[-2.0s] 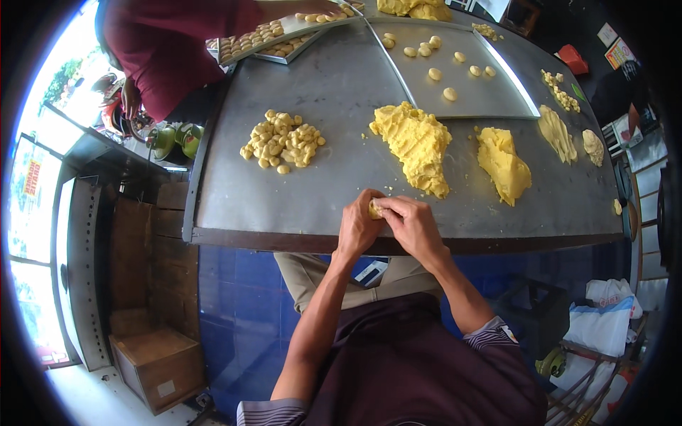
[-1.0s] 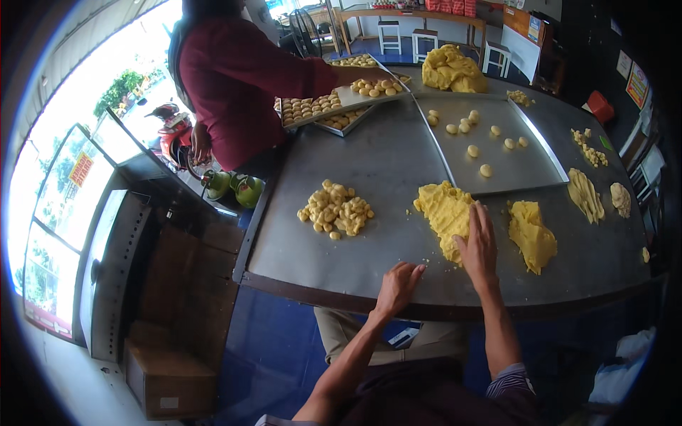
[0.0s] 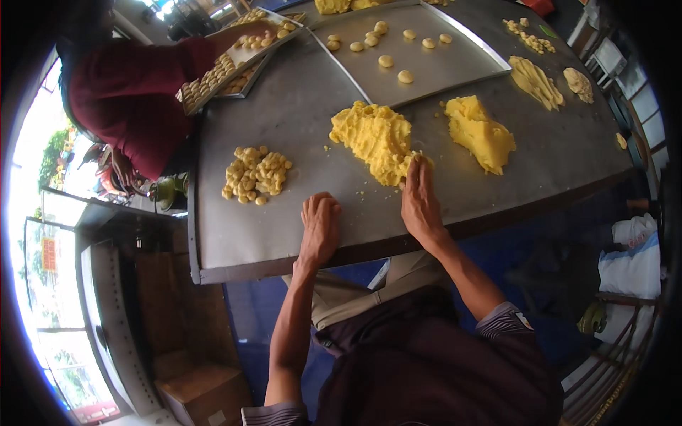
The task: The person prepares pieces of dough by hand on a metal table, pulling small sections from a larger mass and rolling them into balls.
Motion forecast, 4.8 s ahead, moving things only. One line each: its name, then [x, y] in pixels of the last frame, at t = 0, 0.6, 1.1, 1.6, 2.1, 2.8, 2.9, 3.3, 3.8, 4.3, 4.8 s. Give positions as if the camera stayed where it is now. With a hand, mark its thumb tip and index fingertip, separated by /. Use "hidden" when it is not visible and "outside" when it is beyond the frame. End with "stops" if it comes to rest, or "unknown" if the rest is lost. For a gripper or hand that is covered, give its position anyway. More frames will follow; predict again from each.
small round dough piece: [323, 210] [320, 215] [326, 74] hidden hidden hidden hidden hidden hidden hidden hidden
small round dough piece: hidden hidden hidden hidden hidden hidden [317, 212] [320, 214] [359, 200] [345, 215] [350, 216]
left hand: [338, 205]/[335, 199] [306, 174]/[301, 174] [297, 167]/[293, 146] [287, 206]/[283, 199] [328, 180]/[313, 167] [312, 193]/[302, 188] [319, 218]/[312, 207] [309, 208]/[309, 205] [347, 197]/[353, 200] [363, 214]/[353, 207] [370, 213]/[357, 209]
right hand: [408, 183]/[413, 160] [417, 167]/[421, 146] [413, 180]/[414, 151] [417, 185]/[412, 166] [432, 184]/[424, 164] [444, 200]/[435, 180] [444, 207]/[430, 192] [363, 204]/[353, 190] [370, 208]/[359, 192] [353, 225]/[342, 210] [408, 183]/[407, 164]

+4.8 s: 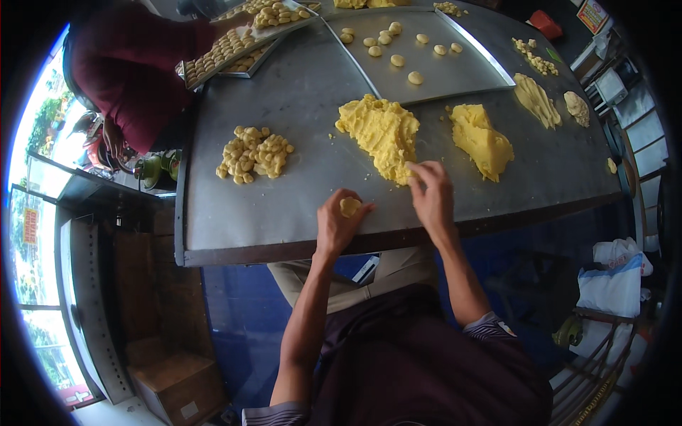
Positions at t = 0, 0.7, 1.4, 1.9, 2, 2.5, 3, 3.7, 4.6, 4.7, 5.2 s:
small round dough piece: [350, 207] [351, 207] [336, 201] [321, 207] [320, 208] [315, 210] [335, 132] hidden hidden hidden hidden
small flat spatula: [410, 166] [402, 189] [421, 177] [411, 170] [413, 171] [413, 172] [415, 157] [417, 160] [418, 158] [418, 157] [425, 157]
left hand: [370, 205]/[357, 200] [373, 209]/[358, 201] [329, 189]/[342, 191] [318, 197]/[322, 196] [325, 197]/[325, 195] [304, 164]/[297, 170] [328, 166]/[325, 137] [313, 195]/[308, 188] [327, 177]/[318, 170] [323, 176]/[314, 169] [314, 204]/[309, 200]
right hand: [411, 179]/[412, 161] [408, 197]/[404, 189] [421, 192]/[421, 175] [411, 185]/[412, 175] [413, 186]/[414, 173] [412, 184]/[413, 173] [414, 185]/[416, 164] [417, 176]/[418, 153] [421, 178]/[419, 160] [419, 175]/[416, 157] [435, 171]/[427, 159]

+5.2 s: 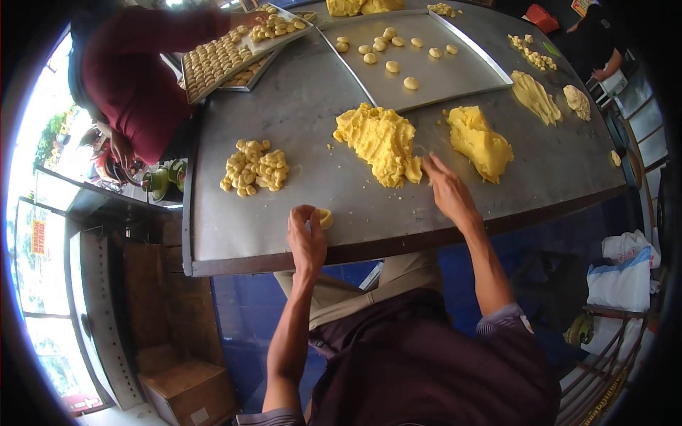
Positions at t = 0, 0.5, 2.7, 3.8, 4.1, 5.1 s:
small round dough piece: [323, 218] [380, 197] [324, 203] [328, 217] [365, 75] hidden
small flat spatula: [425, 162] hidden [416, 174] [410, 181] [414, 165] [402, 197]
left hand: [316, 213]/[312, 209] [372, 201]/[375, 194] [321, 200]/[328, 201] [327, 218]/[328, 203] [298, 148]/[298, 131] [260, 196]/[258, 191]
right hand: [435, 176]/[427, 164] [385, 207]/[381, 192] [421, 193]/[418, 173] [412, 200]/[409, 178] [411, 179]/[410, 156] [412, 209]/[401, 196]

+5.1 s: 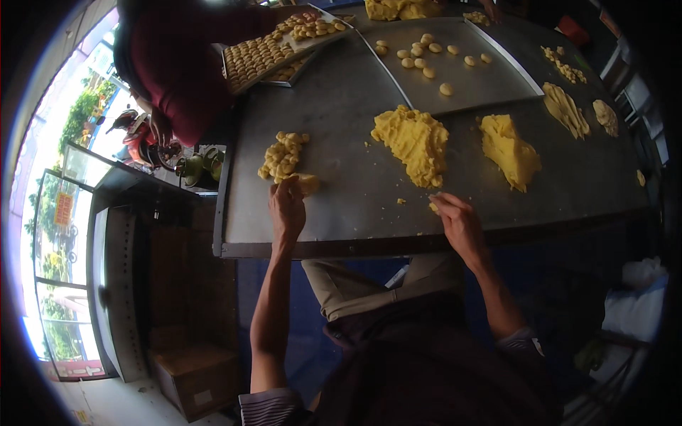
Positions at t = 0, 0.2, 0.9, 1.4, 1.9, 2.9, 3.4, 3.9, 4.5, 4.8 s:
small round dough piece: hidden hidden hidden hidden hidden [369, 206] [389, 209] [392, 212] [396, 219] [386, 210]
lumpy clump of pale dough: [304, 184] [313, 170] [315, 169] [315, 178] stops
small flat spatula: [435, 198] [400, 194] [439, 180] [436, 201] [412, 198] [435, 196] hidden hidden hidden hidden
left hand: [297, 184]/[296, 179] [303, 158]/[301, 152] [303, 162]/[301, 160] [332, 211]/[335, 194] [373, 174]/[361, 166] [364, 201]/[360, 193] [399, 213]/[392, 204] [411, 218]/[399, 207] [410, 213]/[402, 212] [382, 192]/[394, 207]
right hand: [443, 210]/[434, 197] [408, 202]/[398, 193] [442, 188]/[441, 176] [446, 223]/[435, 206] [424, 206]/[412, 199] [442, 215]/[436, 193] [398, 217]/[393, 199] [407, 206]/[407, 184] [410, 201]/[411, 168] [427, 178]/[435, 145]

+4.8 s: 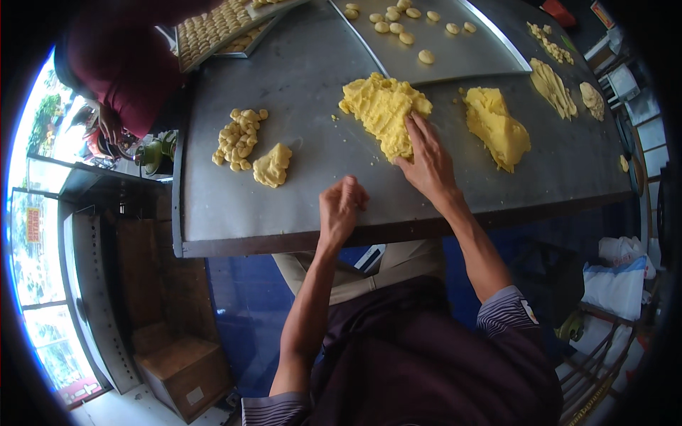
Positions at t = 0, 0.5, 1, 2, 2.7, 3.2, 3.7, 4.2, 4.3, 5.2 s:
small round dough piece: [356, 194] [335, 178] [332, 190] hidden hidden hidden hidden hidden hidden hidden
lumpy clump of pale dough: [272, 165] [272, 165] [272, 165] [272, 165] [292, 150] [289, 150] [285, 157] stops
small flat spatula: hidden hidden [418, 150] hidden hidden [422, 155] [418, 155] [421, 156] [418, 159] [368, 155]
left hand: [351, 175]/[365, 189] [322, 167]/[339, 165] [329, 182]/[327, 179] [269, 165]/[270, 149] [283, 154]/[278, 148] [281, 159]/[281, 153] [321, 199]/[320, 187] [350, 155]/[337, 139] [352, 161]/[342, 142] [329, 185]/[321, 180]
right hand: [402, 155]/[410, 118] [418, 173]/[415, 159] [421, 166]/[419, 148] [418, 171]/[418, 148] [429, 171]/[425, 148] [430, 166]/[424, 151] [427, 167]/[422, 155] [431, 174]/[426, 156] [429, 173]/[422, 157] [385, 172]/[368, 155]

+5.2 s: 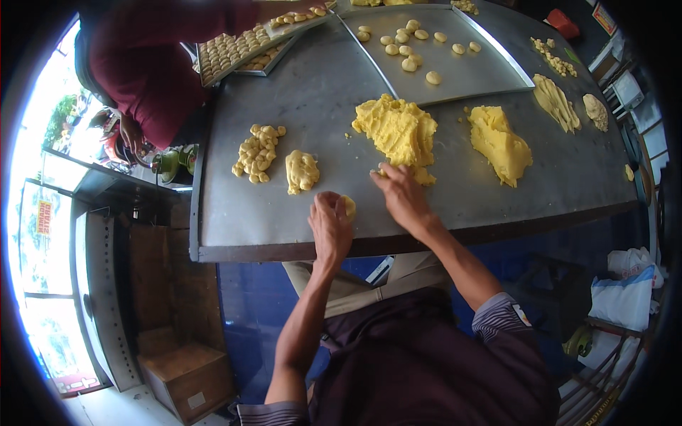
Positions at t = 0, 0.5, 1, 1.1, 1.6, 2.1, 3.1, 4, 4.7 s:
small round dough piece: [347, 208] [384, 187] [368, 196] [367, 194] [375, 206] [360, 201] [352, 203] hidden hidden
lumpy clump of pale dough: [302, 171] [302, 171] [302, 171] [302, 171] [302, 171] [302, 171] [302, 171] [302, 171] [312, 158]
small flat spatula: [378, 173] hidden hidden hidden hidden hidden [419, 175] [429, 174] [429, 171]
left hand: [342, 200]/[335, 195] [374, 189]/[380, 187] [376, 201]/[365, 191] [380, 201]/[367, 190] [387, 204]/[380, 196] [356, 187]/[362, 191] [349, 155]/[341, 159] [302, 161]/[297, 155] [311, 187]/[317, 173]
right hand: [394, 189]/[378, 172] [393, 203]/[388, 184] [376, 201]/[371, 193] [375, 200]/[369, 192] [376, 199]/[373, 176] [419, 183]/[418, 160] [425, 186]/[423, 178] [435, 190]/[427, 170] [440, 180]/[431, 164]

